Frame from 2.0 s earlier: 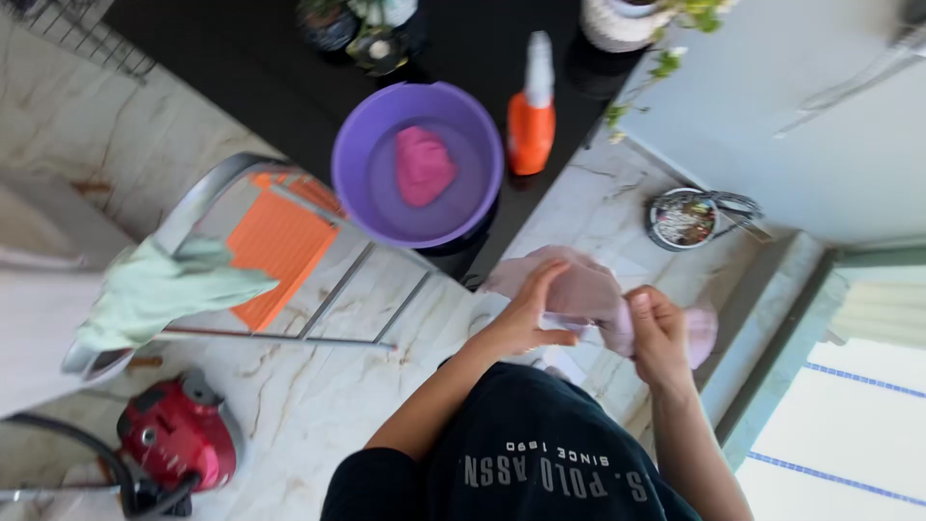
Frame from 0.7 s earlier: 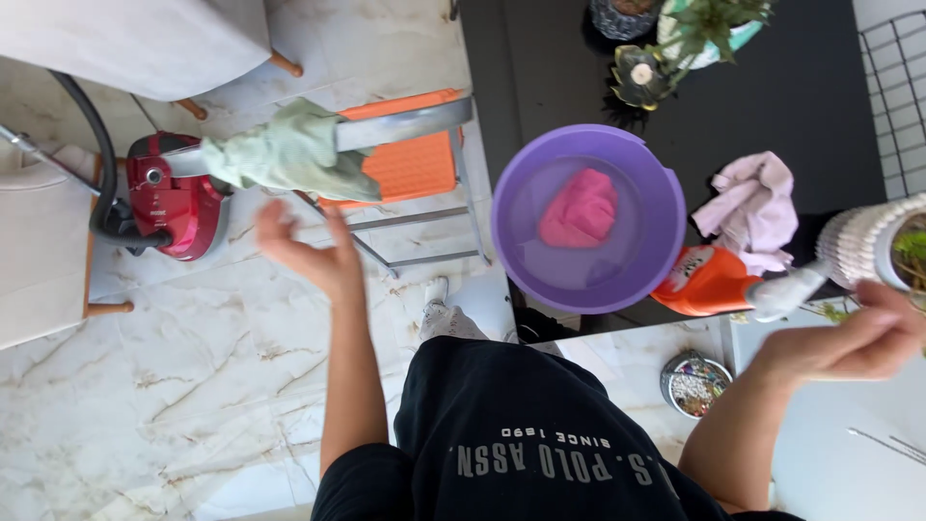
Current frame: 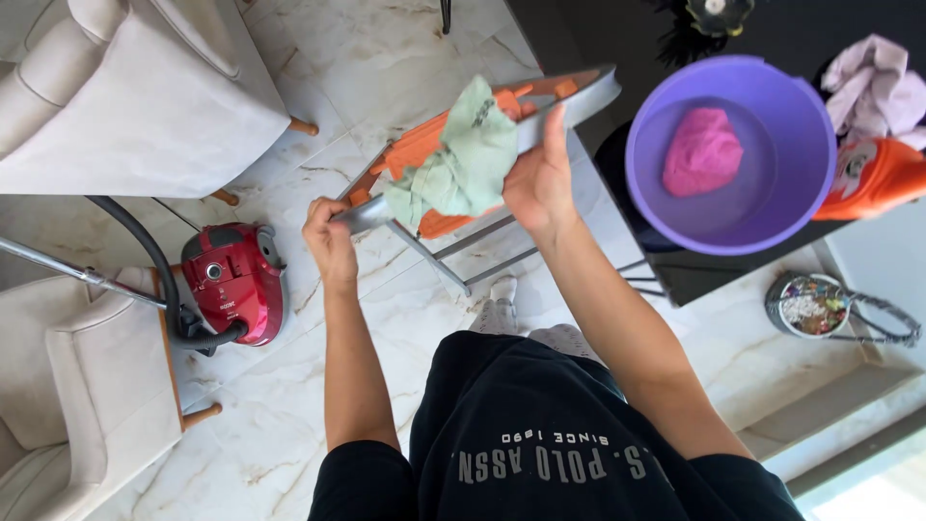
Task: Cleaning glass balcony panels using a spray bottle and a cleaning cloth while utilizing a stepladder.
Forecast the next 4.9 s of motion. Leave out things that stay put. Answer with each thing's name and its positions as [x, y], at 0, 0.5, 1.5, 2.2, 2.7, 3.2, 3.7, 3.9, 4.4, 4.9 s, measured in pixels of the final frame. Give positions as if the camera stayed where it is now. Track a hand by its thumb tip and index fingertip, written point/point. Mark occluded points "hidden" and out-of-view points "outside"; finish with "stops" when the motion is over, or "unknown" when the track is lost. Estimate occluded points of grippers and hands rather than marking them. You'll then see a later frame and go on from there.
stepladder with orange steps: [441, 177] [454, 183] [644, 438] [805, 466] [878, 424] [869, 381] [908, 421] [898, 423] [900, 414] [901, 410]
light green cloth: [460, 162] [507, 198] outside outside outside outside outside outside outside outside
left hand: [345, 220]/[348, 214] [389, 260]/[389, 273] [537, 450]/[540, 453] [697, 466]/[693, 471] [765, 455]/[764, 459] [768, 430]/[766, 432] [826, 474]/[827, 482] [829, 488]/[834, 504] [834, 470]/[843, 496] [827, 463]/[837, 492]
right hand: [565, 108]/[520, 107] [619, 151]/[576, 150] outside outside outside outside outside outside outside outside

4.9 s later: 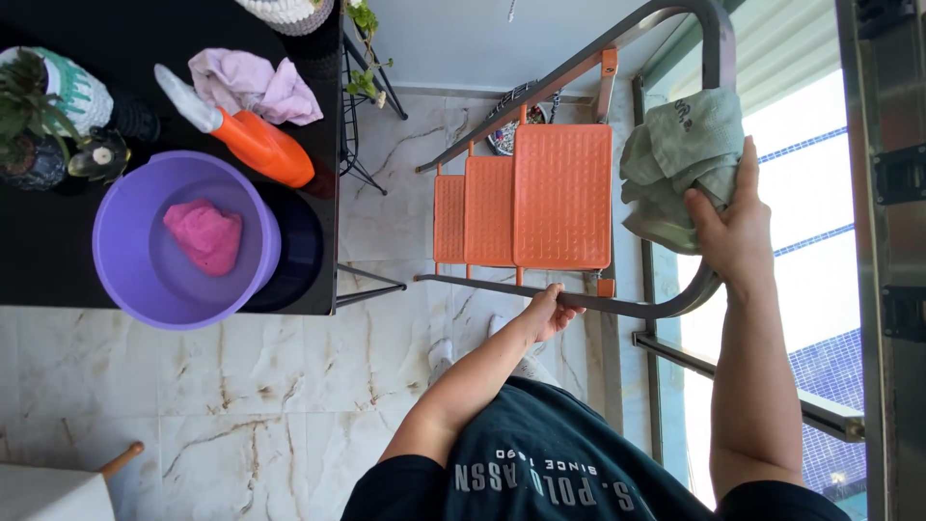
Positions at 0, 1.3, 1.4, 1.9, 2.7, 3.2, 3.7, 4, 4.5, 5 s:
stepladder with orange steps: [557, 198] [555, 196] [554, 196] [560, 252] [533, 275] [548, 243] [554, 244] [584, 206] [583, 171] [588, 116]
light green cloth: [683, 166] [679, 155] [679, 158] [688, 213] [709, 277] [758, 221] [672, 122] [689, 65] [670, 17] outside
left hand: [563, 284]/[582, 304] [528, 224]/[510, 218] [525, 228]/[523, 228] [526, 285]/[525, 283] [491, 321]/[491, 313] [510, 304]/[510, 295] [573, 297]/[571, 291] [617, 258]/[614, 252] [630, 208]/[618, 200] [506, 75]/[481, 90]
right hand: [693, 196]/[752, 137] [675, 253]/[685, 264] [668, 269]/[680, 275] [684, 346]/[700, 346] [706, 507]/outside outside outside [917, 160]/[888, 112] [858, 38]/[843, 14] outside

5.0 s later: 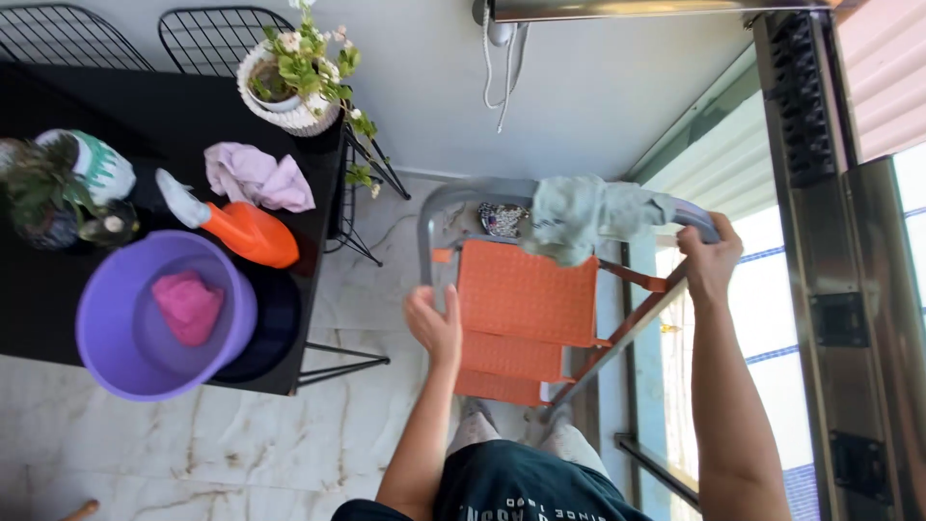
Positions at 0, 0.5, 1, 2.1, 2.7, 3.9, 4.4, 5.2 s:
stepladder with orange steps: [527, 297] [510, 244] [524, 217] [496, 223] [147, 265] stops
light green cloth: [590, 214] [579, 170] [580, 159] [578, 149] [593, 145] hidden hidden hidden
bright pink cloth: [188, 307] [188, 307] [188, 307] [188, 307] [188, 307] [200, 261] [237, 273] [215, 291]
left hand: [451, 288]/[433, 292] [427, 194]/[426, 207] [438, 185]/[435, 196] [430, 186]/[428, 194] [358, 241]/[346, 233] [136, 272]/[124, 267] [207, 278]/[217, 264] [181, 330]/[170, 296]
right hand: [675, 226]/[679, 222] [728, 170]/[695, 191] [720, 154]/[684, 184] [723, 170]/[678, 196] [525, 237]/[527, 230] [192, 259]/[201, 243] [267, 263]/[269, 256] [209, 296]/[200, 294]

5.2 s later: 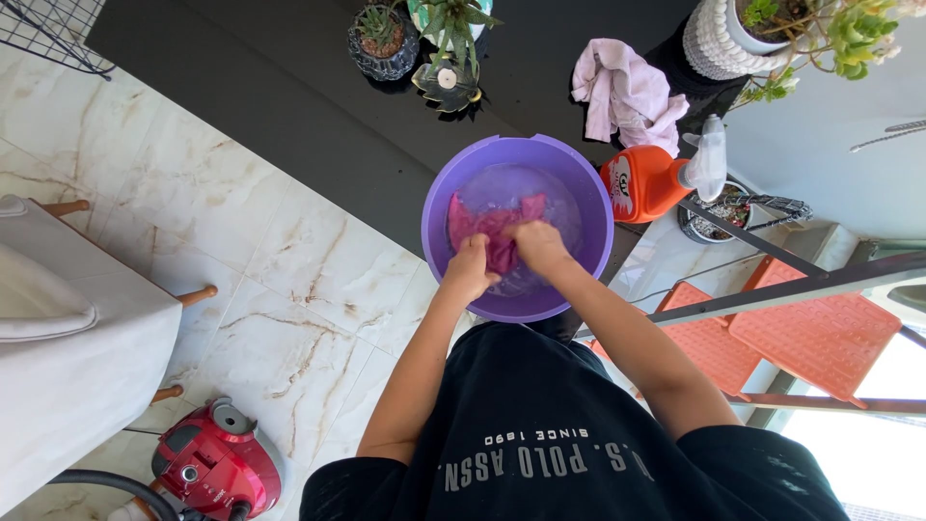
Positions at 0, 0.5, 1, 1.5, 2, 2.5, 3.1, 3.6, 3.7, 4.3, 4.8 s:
bright pink cloth: [496, 232] [544, 228] [547, 239] [538, 219] [547, 229] [538, 227] [546, 232] [552, 233] [552, 233] [527, 247] [705, 357]
left hand: [497, 279]/[484, 238] [550, 253]/[537, 212] [531, 218]/[535, 219] [530, 207]/[539, 218] [535, 205]/[533, 218] [530, 208]/[541, 218] [529, 213]/[551, 217] [536, 213]/[549, 223] [535, 212]/[547, 219] [511, 225]/[518, 240] [668, 332]/[662, 312]
right hand: [517, 244]/[501, 238] [564, 200]/[551, 205] [548, 211]/[557, 217] [522, 208]/[532, 211] [555, 178]/[552, 203] [519, 216]/[526, 214] [560, 181]/[549, 197] [567, 186]/[563, 193] [568, 187]/[568, 198] [561, 206]/[544, 225] [725, 322]/[713, 323]

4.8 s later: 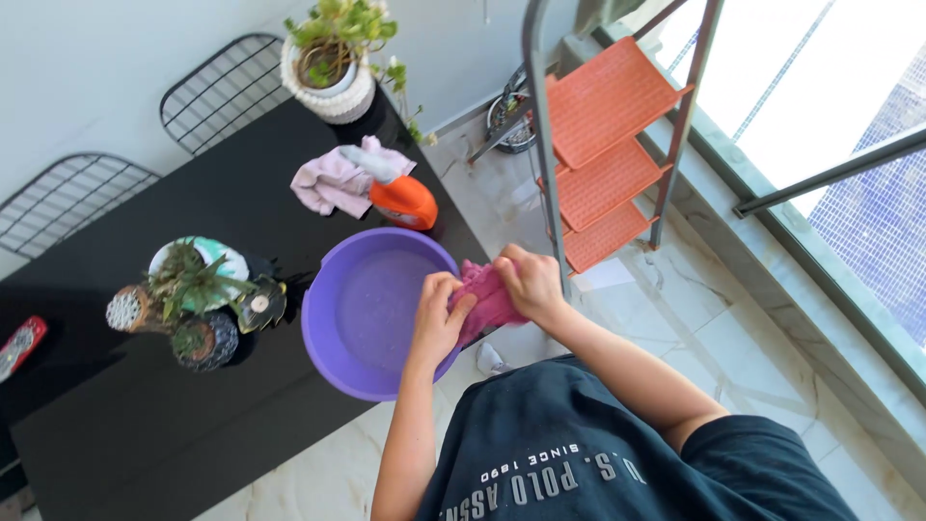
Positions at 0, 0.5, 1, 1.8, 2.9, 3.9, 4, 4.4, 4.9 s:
bright pink cloth: [488, 297] [698, 229] [758, 125] [811, 59] outside outside outside outside outside
left hand: [474, 298]/[462, 290] [708, 176]/[706, 170] [756, 153]/[747, 127] outside outside outside outside outside outside
right hand: [496, 258]/[502, 263] [680, 224]/[651, 208] [740, 136]/[721, 135] [835, 34]/[809, 38] outside outside outside outside outside

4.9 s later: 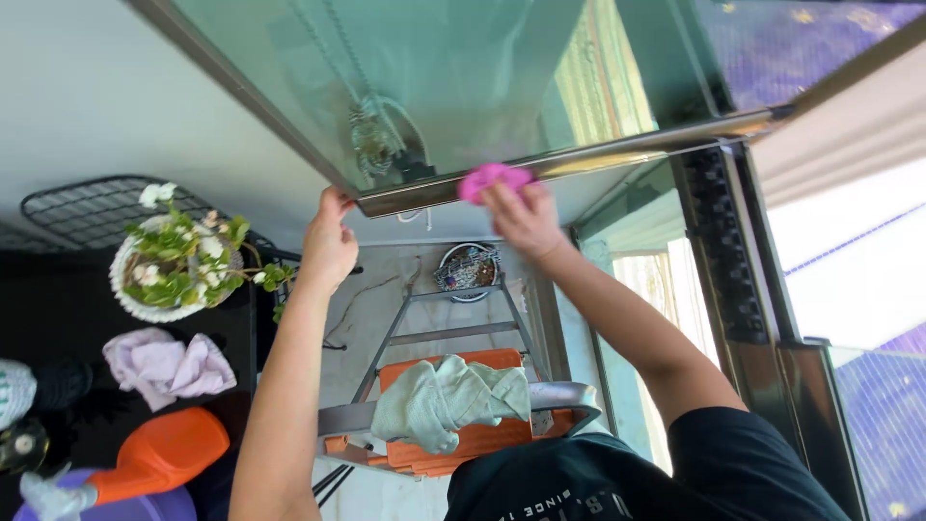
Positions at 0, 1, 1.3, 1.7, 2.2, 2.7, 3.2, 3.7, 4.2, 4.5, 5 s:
stepladder with orange steps: [456, 412] [456, 412] [456, 412] [451, 429] [488, 462] [446, 442] [423, 433] [425, 430] [417, 400] [421, 403] [423, 408]
light green cloth: [449, 401] [449, 401] [449, 401] [441, 427] [440, 453] [397, 442] [402, 417] [408, 424] [396, 353] [396, 374] [400, 375]
bright pink cloth: [495, 182] [559, 380] [544, 395] [566, 418] [578, 427] [544, 405] [546, 391] [548, 378] [522, 316] [526, 336] [526, 347]
metal-framed glass panel: [506, 80] [408, 249] [420, 264] [501, 283] [643, 312] [795, 404] [721, 411] stops
left hand: [343, 231]/[346, 187] [367, 288]/[350, 274] [389, 300]/[375, 291] [469, 322]/[448, 321] [616, 361]/[596, 361] [722, 447]/[685, 450] [575, 468]/[565, 431] [381, 423]/[350, 405] [360, 358]/[343, 347] [358, 374]/[340, 365] [367, 382]/[345, 364]
right hand: [499, 210]/[485, 188] [534, 382]/[544, 354] [533, 395]/[536, 377] [550, 425]/[556, 411] [557, 429]/[566, 413] [528, 411]/[541, 391] [531, 404]/[540, 383] [536, 381]/[544, 362] [513, 320]/[516, 302] [519, 338]/[522, 317] [518, 348]/[524, 332]

